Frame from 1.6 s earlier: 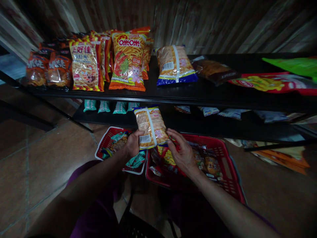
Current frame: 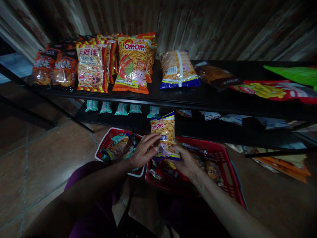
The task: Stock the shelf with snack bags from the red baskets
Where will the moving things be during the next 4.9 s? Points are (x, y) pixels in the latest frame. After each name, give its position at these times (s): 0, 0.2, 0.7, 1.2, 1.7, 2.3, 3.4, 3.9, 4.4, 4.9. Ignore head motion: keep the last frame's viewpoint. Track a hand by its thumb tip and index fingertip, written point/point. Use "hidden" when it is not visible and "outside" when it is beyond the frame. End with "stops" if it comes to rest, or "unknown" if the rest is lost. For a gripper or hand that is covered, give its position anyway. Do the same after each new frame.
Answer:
yellow Mimi snack bag with blue edges: (164, 137) (164, 137) (157, 141) (157, 143) (157, 147) (155, 149) (164, 136) (157, 130) stops
left hand: (158, 149)/(161, 137) (150, 138)/(151, 129) (148, 132)/(152, 131) (151, 135)/(150, 133) unknown
right hand: (170, 147)/(166, 143) (173, 147)/(166, 144) (169, 153)/(157, 149) (164, 146)/(162, 136) (160, 147)/(158, 141) (160, 148)/(157, 142) (173, 135)/(164, 136) (168, 144)/(170, 138) (169, 144)/(169, 138) (168, 143)/(169, 142)

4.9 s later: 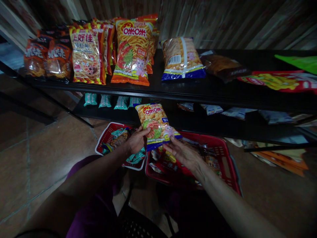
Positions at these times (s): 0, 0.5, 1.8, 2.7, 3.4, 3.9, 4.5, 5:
yellow Mimi snack bag with blue edges: (157, 126) (156, 123) (156, 126) (156, 126) (156, 140) (159, 142) (163, 138) (160, 146)
left hand: (152, 129)/(153, 123) (152, 128)/(152, 121) (154, 134)/(150, 121) (150, 137)/(152, 124) (144, 119)/(142, 119) (146, 116)/(143, 121) (134, 119)/(145, 123) (155, 146)/(149, 132)
right hand: (169, 137)/(171, 136) (163, 141)/(165, 141) (166, 140)/(167, 140) (173, 135)/(173, 131) (167, 144)/(167, 137) (176, 142)/(173, 138) (182, 141)/(177, 138) (175, 154)/(174, 150)

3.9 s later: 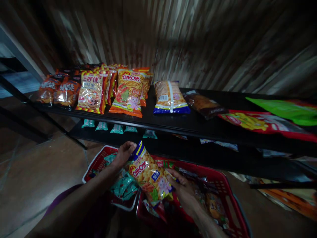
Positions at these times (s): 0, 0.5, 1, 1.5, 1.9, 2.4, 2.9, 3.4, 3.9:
yellow Mimi snack bag with blue edges: (150, 175) (154, 169) (150, 180) (148, 170) (155, 156) (182, 112) (180, 94) (186, 91) (179, 87)
yellow Mimi snack bag with blue edges: (170, 97) (170, 97) (170, 97) (170, 97) (167, 94) (203, 93) (219, 98) stops
left hand: (137, 145)/(135, 149) (126, 146)/(137, 150) (144, 181)/(141, 161) (139, 167)/(138, 152) (148, 144)/(146, 134) (176, 102)/(168, 101) (176, 89)/(168, 87) (177, 102)/(169, 95) (169, 100)/(163, 90)
right hand: (167, 176)/(165, 170) (173, 175)/(169, 171) (165, 192)/(166, 186) (192, 174)/(186, 162) (154, 96)/(157, 92) (190, 98)/(189, 97) (204, 85)/(195, 86) (190, 100)/(190, 97) (182, 96)/(185, 91)

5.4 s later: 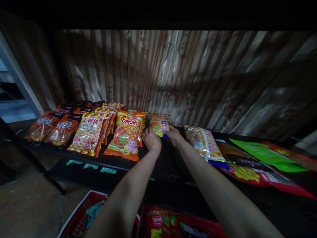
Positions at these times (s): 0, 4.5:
right hand: (161, 132)/(163, 125) (146, 129)/(141, 130)

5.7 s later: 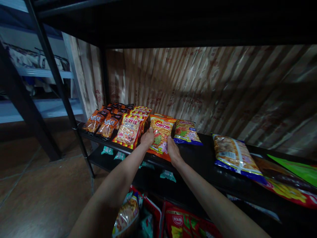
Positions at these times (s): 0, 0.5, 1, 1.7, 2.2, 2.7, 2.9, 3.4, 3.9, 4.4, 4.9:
yellow Mimi snack bag with blue edges: (236, 157) (236, 157) (236, 157) (234, 155) (232, 162) (248, 193) (258, 214) (213, 218) (201, 214) (201, 218) (195, 218)
left hand: (151, 128)/(152, 133) (150, 128)/(151, 130) (172, 143)/(176, 137) (216, 193)/(222, 189) (213, 216)/(221, 212) outside (211, 234)/(207, 222) (218, 235)/(193, 199) (207, 232)/(185, 196) (193, 200)/(191, 189) (190, 195)/(186, 195)

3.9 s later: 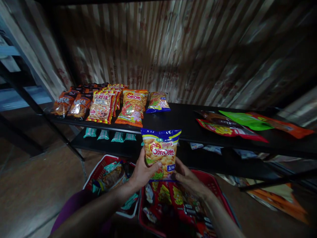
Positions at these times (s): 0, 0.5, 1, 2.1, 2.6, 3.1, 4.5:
yellow Mimi snack bag with blue edges: (161, 154) (160, 156) (157, 158) (165, 163) (164, 169) (161, 166) (152, 162)
left hand: (162, 162)/(152, 147) (153, 144)/(154, 140) (153, 144)/(152, 146) (159, 167)/(156, 155) (162, 172)/(159, 163) unknown
right hand: (173, 174)/(166, 156) (167, 174)/(164, 163) (171, 171)/(162, 158) (175, 151)/(172, 153) (173, 154)/(172, 158) (175, 153)/(166, 155) (152, 182)/(153, 179)

